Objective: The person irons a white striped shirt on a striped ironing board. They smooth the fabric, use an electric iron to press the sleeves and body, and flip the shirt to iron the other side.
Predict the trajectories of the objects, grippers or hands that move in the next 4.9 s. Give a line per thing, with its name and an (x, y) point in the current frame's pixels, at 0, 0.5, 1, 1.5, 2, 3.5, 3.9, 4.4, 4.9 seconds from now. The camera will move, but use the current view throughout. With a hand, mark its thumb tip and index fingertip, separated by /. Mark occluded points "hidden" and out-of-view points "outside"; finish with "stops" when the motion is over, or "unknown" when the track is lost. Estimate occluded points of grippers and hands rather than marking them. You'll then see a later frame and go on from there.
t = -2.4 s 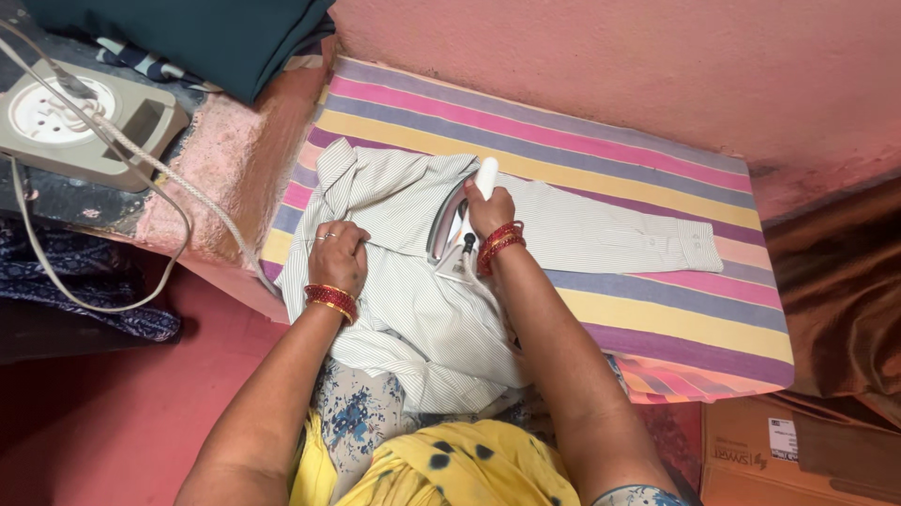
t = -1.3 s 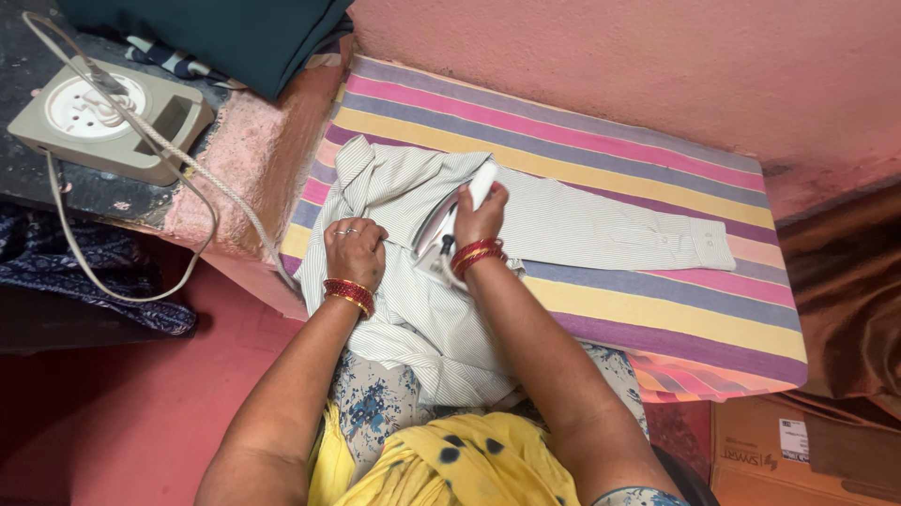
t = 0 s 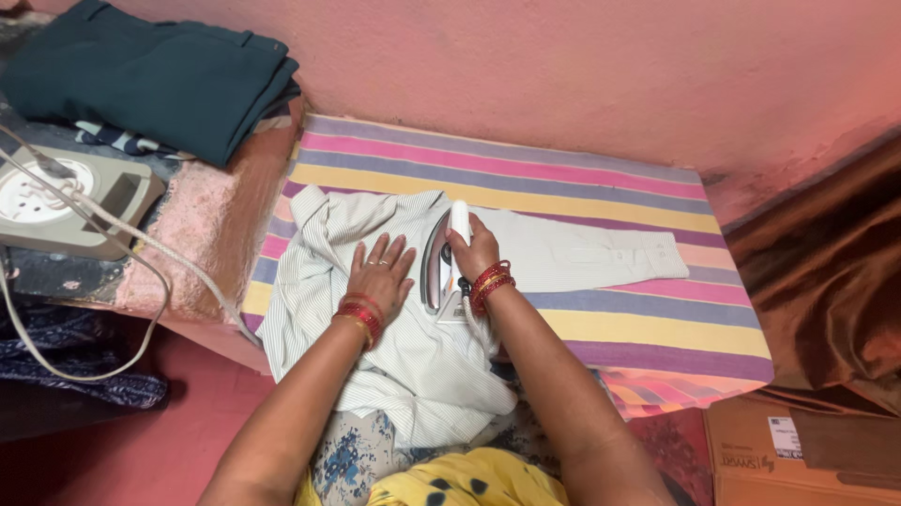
white and chrome electric iron: (448, 261) (451, 234) (461, 239) (446, 244) (428, 259) (442, 248) (444, 246) (445, 241) (449, 255)
left hand: (409, 280)/(412, 248) (263, 227)/(154, 175) (392, 275)/(379, 233) (393, 279)/(376, 245) (370, 255)/(354, 230) (381, 271)/(386, 247) (265, 259)/(193, 204) outside (401, 248)/(407, 219)
right hand: (449, 230)/(464, 212) (455, 200)/(469, 187) (463, 209)/(475, 204) (451, 208)/(460, 200) (427, 219)/(451, 217) (440, 237)/(450, 211) (441, 235)/(449, 219) (441, 227)/(459, 208) (444, 247)/(448, 235)

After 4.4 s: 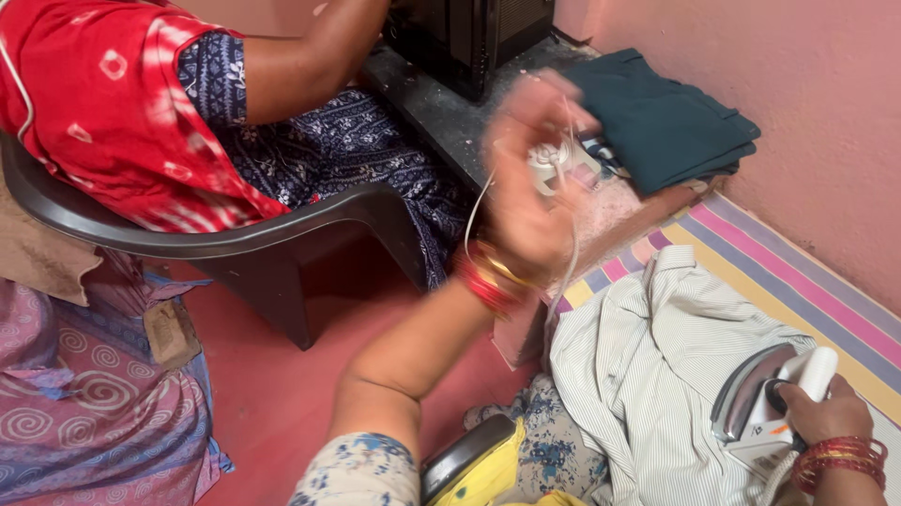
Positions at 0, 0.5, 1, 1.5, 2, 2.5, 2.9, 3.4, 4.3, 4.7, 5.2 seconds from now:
white and chrome electric iron: (767, 401) (772, 416) (782, 416) (850, 469) outside outside outside outside outside outside outside
left hand: (573, 187)/(531, 111) (719, 367)/(750, 350) (726, 379)/(742, 352) (733, 385)/(743, 352) (732, 385)/(745, 354) (729, 386)/(740, 352) (731, 388)/(744, 355) (732, 390)/(744, 357) (733, 390)/(744, 356) (734, 388)/(746, 356) (729, 383)/(738, 349)
right hand: (778, 386)/(815, 388) (776, 406)/(787, 400) (798, 409)/(832, 405) (877, 471)/outside outside outside outside outside outside outside outside

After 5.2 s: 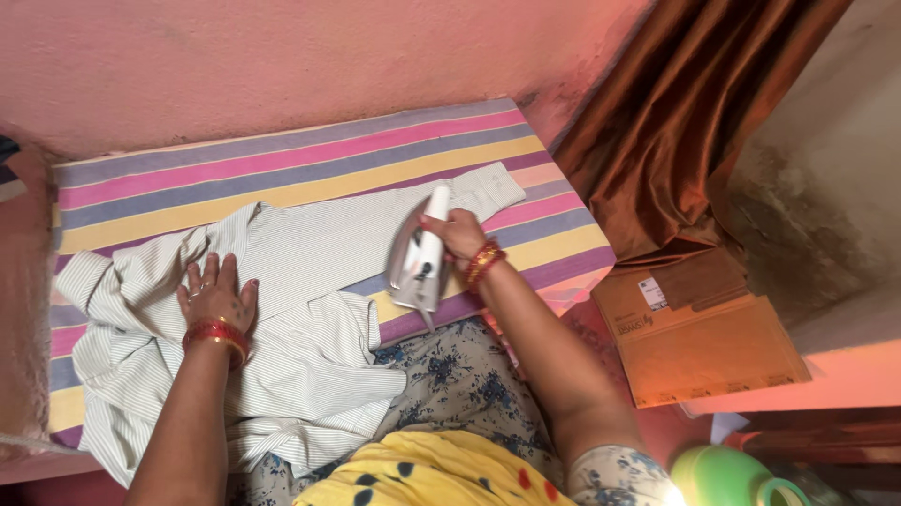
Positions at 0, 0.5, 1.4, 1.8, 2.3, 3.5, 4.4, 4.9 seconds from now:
white and chrome electric iron: (421, 253) (365, 237) (384, 215) (384, 211) (411, 199) (389, 223) (392, 249) (394, 250)
left hand: (253, 280)/(228, 253) (372, 254)/(347, 224) (364, 204)/(396, 177) (364, 199)/(400, 176) (408, 199)/(420, 161) (383, 220)/(390, 182) (393, 235)/(378, 224) (255, 291)/(228, 261)
right hand: (421, 219)/(427, 226) (415, 232)/(415, 220) (544, 264)/(552, 244) (544, 264)/(551, 245) (545, 264)/(551, 245) (549, 263)/(552, 246) (547, 258)/(547, 244) (491, 243)/(496, 230)

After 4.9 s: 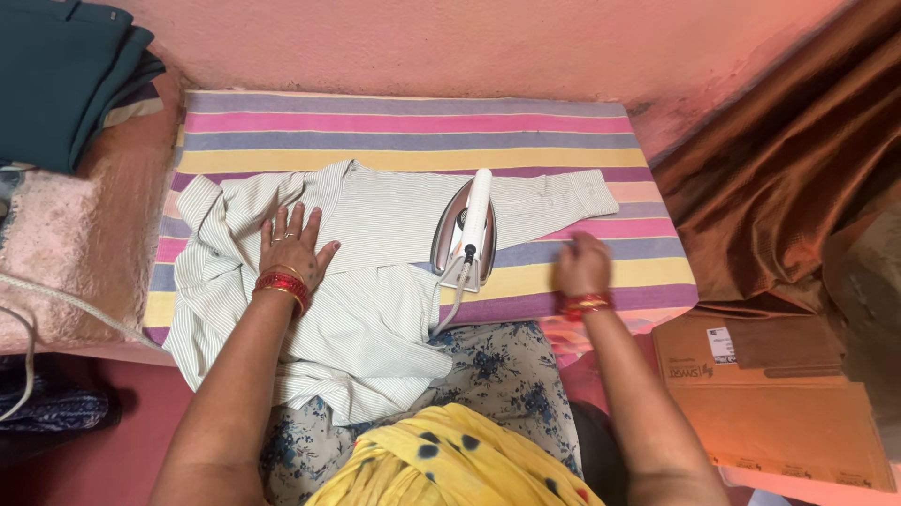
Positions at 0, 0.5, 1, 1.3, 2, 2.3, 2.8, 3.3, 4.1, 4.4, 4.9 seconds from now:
white and chrome electric iron: (467, 232) (463, 226) (617, 211) (654, 223) (652, 234) (648, 224) stops
white striped shirt: (338, 281) (338, 281) (338, 281) (338, 281) (331, 270) (333, 258) (330, 275) (314, 285) (400, 291) (411, 295) (414, 293)
left hand: (337, 242)/(317, 209) (333, 240)/(310, 206) (326, 236)/(307, 203) (338, 256)/(307, 215) (310, 258)/(322, 241) (306, 254)/(318, 236) (352, 320)/(361, 303) (378, 348)/(377, 332) (230, 307)/(238, 296) (334, 395)/(341, 376) (292, 344)/(311, 300)
right hand: (566, 246)/(573, 234) (465, 226)/(472, 211) (612, 244)/(628, 217) (633, 253)/(656, 234) (616, 259)/(637, 250) (620, 277)/(648, 266) (473, 302)/(482, 241) (418, 356)/(402, 301) (558, 226)/(551, 214) (575, 228)/(564, 218) (594, 222)/(584, 211)

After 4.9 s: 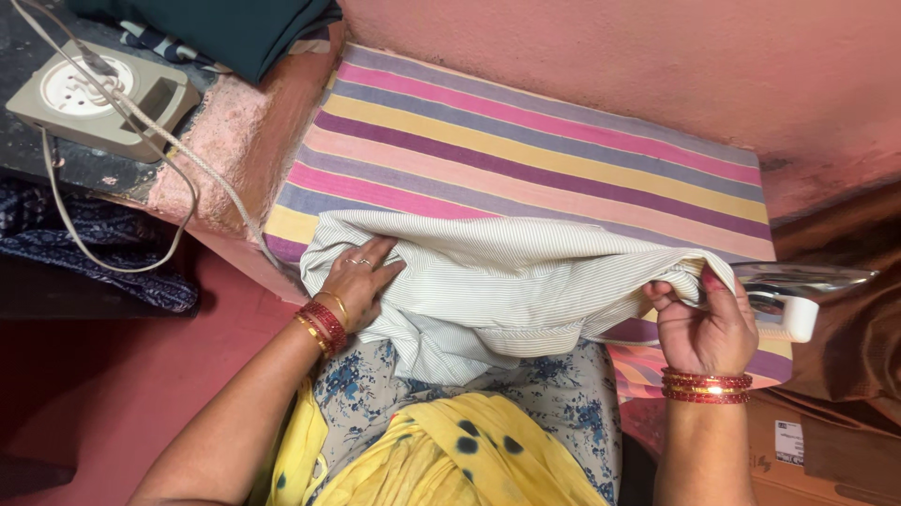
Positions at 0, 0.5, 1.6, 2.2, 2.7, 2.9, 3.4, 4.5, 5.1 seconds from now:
white striped shirt: (493, 288) (511, 265) (526, 189) (527, 178) (517, 168) (507, 174) (506, 169) (513, 164) (513, 160)
left hand: (374, 295)/(402, 262) (312, 197)/(325, 192) outside outside (456, 145)/(445, 102) (405, 177)/(389, 136) (419, 146)/(412, 120) (428, 124)/(416, 84) (405, 195)/(389, 171)
right hand: (715, 274)/(708, 260) (768, 273)/(768, 266) outside (750, 49)/(749, 52) (622, 177)/(649, 147) (615, 219)/(631, 195) (630, 181)/(644, 179) (612, 158)/(641, 137) (615, 250)/(635, 228)

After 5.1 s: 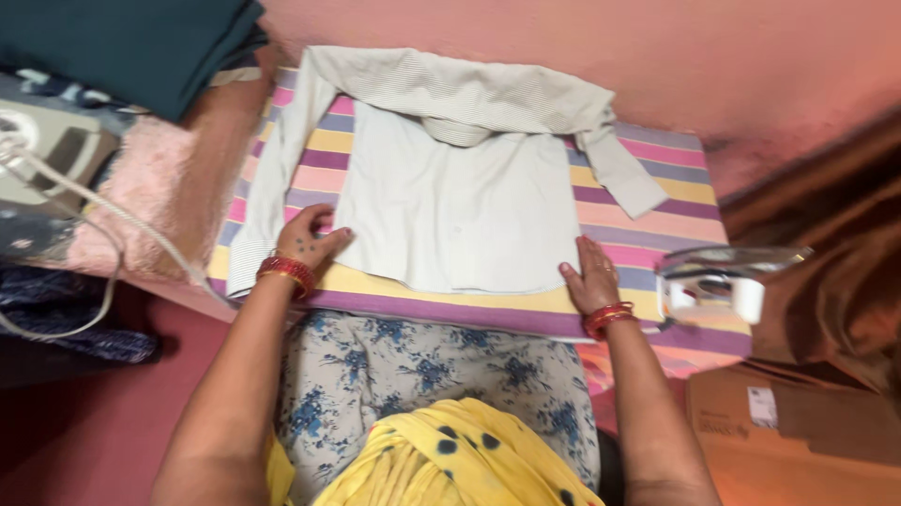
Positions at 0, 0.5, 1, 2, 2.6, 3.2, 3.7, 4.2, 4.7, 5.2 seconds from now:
white striped shirt: (458, 183) (457, 173) (463, 180) (458, 185) (456, 199) (458, 202) (464, 213) (469, 199) (465, 199) (462, 202)
left hand: (348, 235)/(330, 210) (359, 254)/(333, 254) (347, 236)/(333, 231) (331, 262)/(331, 255) (393, 263)/(387, 227) (407, 193)/(396, 163) (408, 138)/(404, 114) (403, 99)/(389, 79) (397, 106)/(376, 93) (367, 165)/(339, 135)
right hand: (564, 263)/(582, 238) (587, 254)/(596, 260) (582, 248)/(590, 249) (582, 291)/(586, 288) (532, 260)/(546, 236) (525, 198)/(539, 176) (560, 165)/(570, 153) (552, 123)/(572, 107) (561, 125)/(577, 114) (571, 187)/(592, 165)

